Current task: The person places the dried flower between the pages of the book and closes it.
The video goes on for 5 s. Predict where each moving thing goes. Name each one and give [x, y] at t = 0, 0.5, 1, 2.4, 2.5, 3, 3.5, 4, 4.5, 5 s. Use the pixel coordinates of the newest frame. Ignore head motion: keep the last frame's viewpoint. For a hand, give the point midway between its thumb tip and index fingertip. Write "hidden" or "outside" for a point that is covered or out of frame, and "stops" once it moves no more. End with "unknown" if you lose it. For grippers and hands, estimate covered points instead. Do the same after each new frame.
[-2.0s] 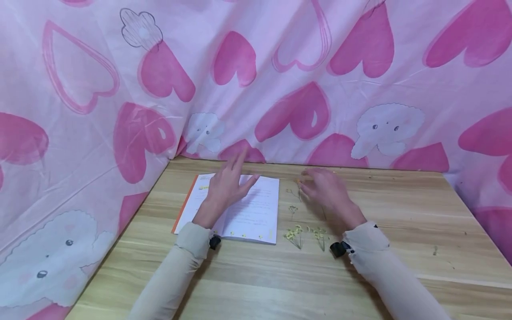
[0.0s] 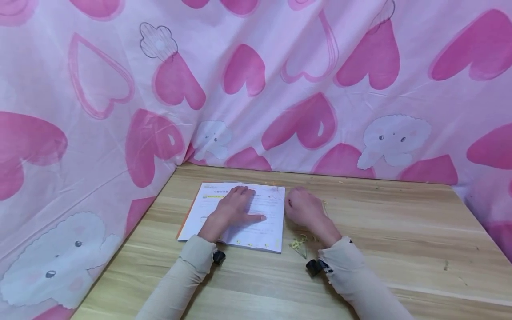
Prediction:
orange dried flower: [278, 192] [263, 190] [262, 192] [262, 192] [262, 192] [262, 192] [262, 192] [262, 192] [262, 192] hidden
left hand: [260, 206] [260, 209] [260, 210] [271, 235] [271, 235] [278, 225] [281, 226] [284, 227] [280, 214] [271, 209]
right hand: [290, 207] [276, 206] [278, 203] [281, 200] [281, 200] [280, 199] [285, 197] [285, 199] [286, 195] [284, 199]

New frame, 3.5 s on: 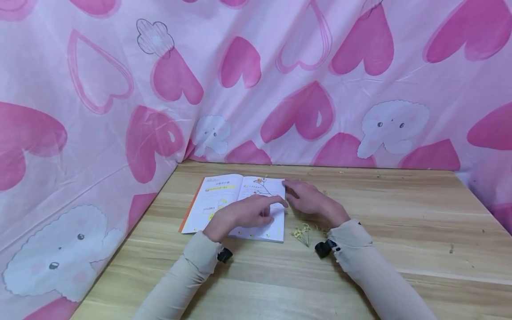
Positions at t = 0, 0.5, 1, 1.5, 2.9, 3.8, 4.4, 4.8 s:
left hand: [282, 216] [285, 217] [280, 204] [271, 199] [217, 177] [206, 191] [233, 184] [244, 192]

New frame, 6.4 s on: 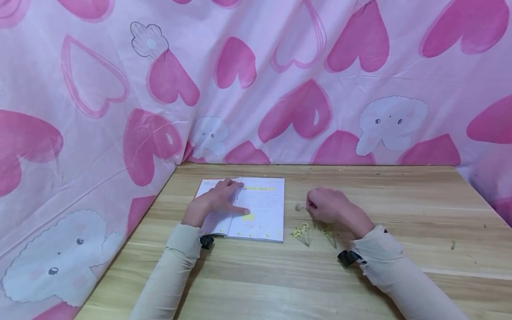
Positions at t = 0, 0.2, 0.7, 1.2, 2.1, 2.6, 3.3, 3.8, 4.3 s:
small dried flower sprig: [299, 208] [299, 206] [285, 199] [269, 201] [260, 203] [260, 203] hidden hidden hidden
left hand: [246, 198] [246, 200] [246, 200] [247, 201] [247, 203] [247, 202] [275, 228] [279, 222] [281, 221]
right hand: [314, 211] [312, 209] [299, 203] [281, 207] [277, 194] [280, 191] [280, 192] [280, 191] [282, 187]

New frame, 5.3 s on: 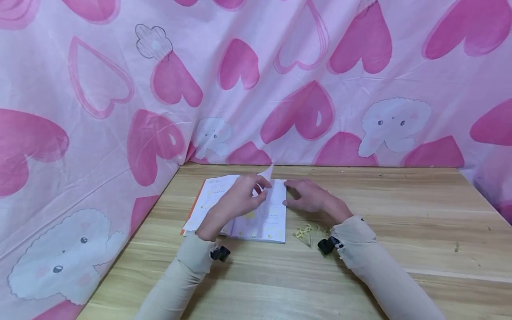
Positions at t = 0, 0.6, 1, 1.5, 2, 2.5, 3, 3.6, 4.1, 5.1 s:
yellow dried flower cluster: [303, 234] [303, 234] [303, 234] [303, 234] [303, 234] [303, 234] [303, 234] [303, 234] [301, 235] [301, 215]
left hand: [269, 191] [251, 176] [227, 176] [217, 187] [223, 192] [237, 192] [241, 195] stops
right hand: [284, 194] [284, 193] [285, 193] [285, 193] [285, 194] [285, 194] [284, 194] [300, 215] [311, 243] [316, 219]

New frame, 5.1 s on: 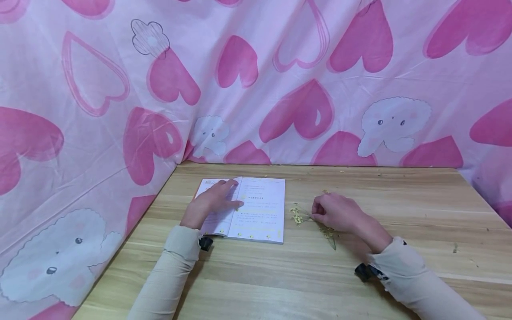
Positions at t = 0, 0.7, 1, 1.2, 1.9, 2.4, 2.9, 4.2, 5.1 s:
yellow dried flower cluster: [299, 215] [298, 215] [298, 214] [298, 212] [298, 206] [298, 206] [296, 205] [289, 192] [258, 200]
right hand: [315, 219] [315, 215] [316, 212] [315, 211] [312, 205] [312, 205] [309, 205] [307, 199] [275, 205]

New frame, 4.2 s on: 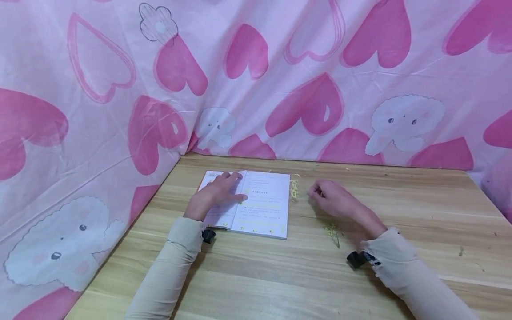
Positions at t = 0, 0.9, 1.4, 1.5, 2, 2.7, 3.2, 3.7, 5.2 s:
yellow dried flower cluster: [296, 188] [264, 195] [262, 196] [262, 196] [262, 196] [262, 196] [262, 196] hidden hidden
left hand: [244, 187] [245, 187] [244, 187] [244, 187] [243, 187] [290, 225] [287, 215] [278, 203] [248, 172]
right hand: [313, 196] [280, 201] [279, 199] [280, 195] [286, 189] [287, 190] [288, 186] [289, 186] unknown

